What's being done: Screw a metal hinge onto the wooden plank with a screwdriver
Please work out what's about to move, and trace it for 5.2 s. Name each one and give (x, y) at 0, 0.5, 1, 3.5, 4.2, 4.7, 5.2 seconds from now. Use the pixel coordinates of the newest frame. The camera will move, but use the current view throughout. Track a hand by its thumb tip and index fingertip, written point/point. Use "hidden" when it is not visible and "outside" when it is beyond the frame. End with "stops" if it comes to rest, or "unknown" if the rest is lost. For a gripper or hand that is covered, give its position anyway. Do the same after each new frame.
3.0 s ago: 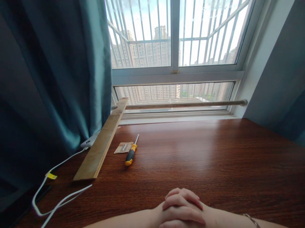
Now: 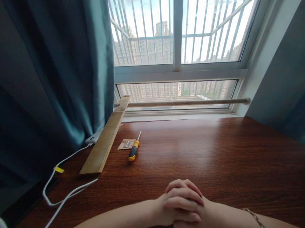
long wooden plank: (108, 136) (108, 136) (108, 136) (126, 127) (184, 138) (194, 142) (192, 143)
left hand: (184, 189)/(180, 180) (191, 185)/(190, 160) (143, 146)/(135, 145) (113, 129)/(119, 132) (179, 158)/(178, 146) (190, 158)/(186, 148) (191, 160)/(186, 149)
right hand: (174, 225)/(167, 185) (175, 190)/(173, 160) (158, 161)/(160, 164) (118, 157)/(124, 152) (200, 176)/(197, 167) (211, 177)/(207, 170) (212, 178)/(205, 171)

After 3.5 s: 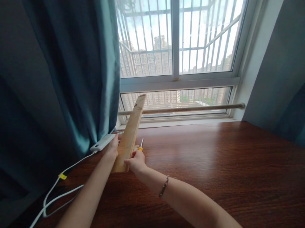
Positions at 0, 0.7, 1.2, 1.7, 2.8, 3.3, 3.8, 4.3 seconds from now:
long wooden plank: (131, 133) (187, 142) (195, 145) stops
yellow and black screwdriver: (141, 148) (141, 148) (141, 148) (141, 148) (140, 148) (166, 150) (215, 146) (234, 154)
left hand: (119, 135)/(125, 138) (183, 160)/(180, 150) (192, 161)/(188, 152) (193, 162)/(188, 152) (141, 152)/(140, 152) (170, 150)/(168, 157) (144, 149)/(140, 147) (143, 149)/(139, 149)
right hand: (125, 162)/(130, 157) (203, 177)/(200, 169) (213, 177)/(209, 172) (214, 179)/(207, 173) (178, 163)/(184, 172) (168, 146)/(165, 153) (212, 144)/(212, 149) (230, 154)/(232, 157)

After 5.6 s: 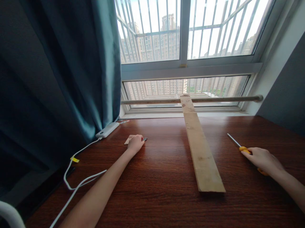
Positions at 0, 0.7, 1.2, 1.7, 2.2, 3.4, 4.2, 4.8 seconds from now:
bunch of dark screws: (145, 139) (145, 142) (146, 144) (149, 145) (146, 144) (170, 146) (173, 150) (166, 147)
left hand: (144, 140)/(143, 141) (144, 145)/(144, 146) (146, 144)/(145, 145) (148, 145)/(147, 146) (146, 145)/(146, 148) (170, 146)/(172, 148) (173, 152)/(173, 152) (165, 145)/(164, 144)
right hand: (242, 150)/(245, 154) (242, 151)/(246, 155) (242, 151)/(247, 157) (165, 147)/(163, 145) (150, 144)/(148, 146) (171, 147)/(171, 151) (173, 149)/(167, 144) (172, 158)/(170, 157)

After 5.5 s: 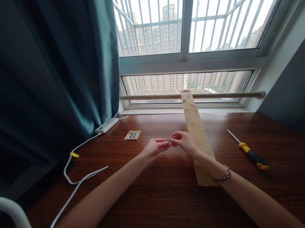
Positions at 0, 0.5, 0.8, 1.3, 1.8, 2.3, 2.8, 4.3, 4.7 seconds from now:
small square wood piece: (132, 135) (132, 135) (132, 135) (132, 135) (132, 135) (132, 135) (132, 135) (133, 136) (140, 136)
metal hinge: (133, 135) (133, 135) (133, 135) (133, 135) (133, 135) (133, 135) (133, 135) (133, 136) (140, 136)
bunch of dark screws: (170, 140) (169, 142) (170, 142) (175, 144) (220, 138) (221, 140) (222, 141) hidden hidden
left hand: (170, 142)/(170, 141) (172, 144)/(171, 143) (172, 143)/(173, 144) (176, 146)/(179, 145) (181, 153)/(181, 149) (181, 154)/(181, 151) (181, 155)/(181, 151) (134, 140)/(133, 128) (140, 140)/(139, 128)
right hand: (169, 140)/(170, 139) (169, 142)/(168, 142) (170, 140)/(169, 141) (173, 139)/(173, 141) (219, 137)/(220, 138) (220, 142)/(221, 140) (220, 142)/(220, 140) (198, 137)/(202, 138) (194, 141)/(197, 141)

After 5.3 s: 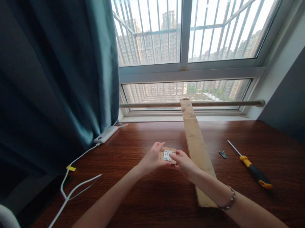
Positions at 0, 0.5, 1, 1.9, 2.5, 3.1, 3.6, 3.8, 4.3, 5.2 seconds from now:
small square wood piece: (167, 155) (174, 137) (178, 131) (174, 133) (178, 130) stops
metal hinge: (168, 155) (178, 137) (184, 130) (193, 125) (187, 130) stops
left hand: (170, 165)/(167, 144) (175, 139)/(175, 138) (179, 134)/(178, 132) (179, 135)/(177, 132) (183, 133)/(182, 132) (185, 135)/(184, 133) stops
right hand: (169, 154)/(172, 152) (177, 138)/(179, 134) (184, 131)/(184, 130) (193, 126)/(198, 122) (188, 130)/(187, 126) (187, 132)/(186, 127) (188, 133)/(186, 131) (188, 132)/(186, 131) (188, 132)/(186, 131) (226, 152)/(222, 151)

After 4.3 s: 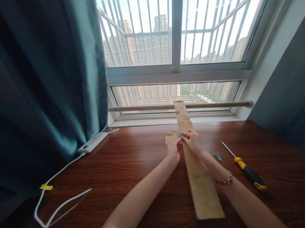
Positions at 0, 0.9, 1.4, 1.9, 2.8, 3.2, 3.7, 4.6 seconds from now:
single dark screw: hidden hidden (216, 150) (194, 130) (183, 133) (181, 133) (182, 134) (183, 137)
right hand: (183, 136)/(181, 136) (221, 154)/(218, 154) (220, 155)/(219, 154) (196, 131)/(193, 131) (185, 133)/(183, 134) (182, 133)/(181, 134) (184, 132)/(182, 134) (185, 137)/(186, 139)

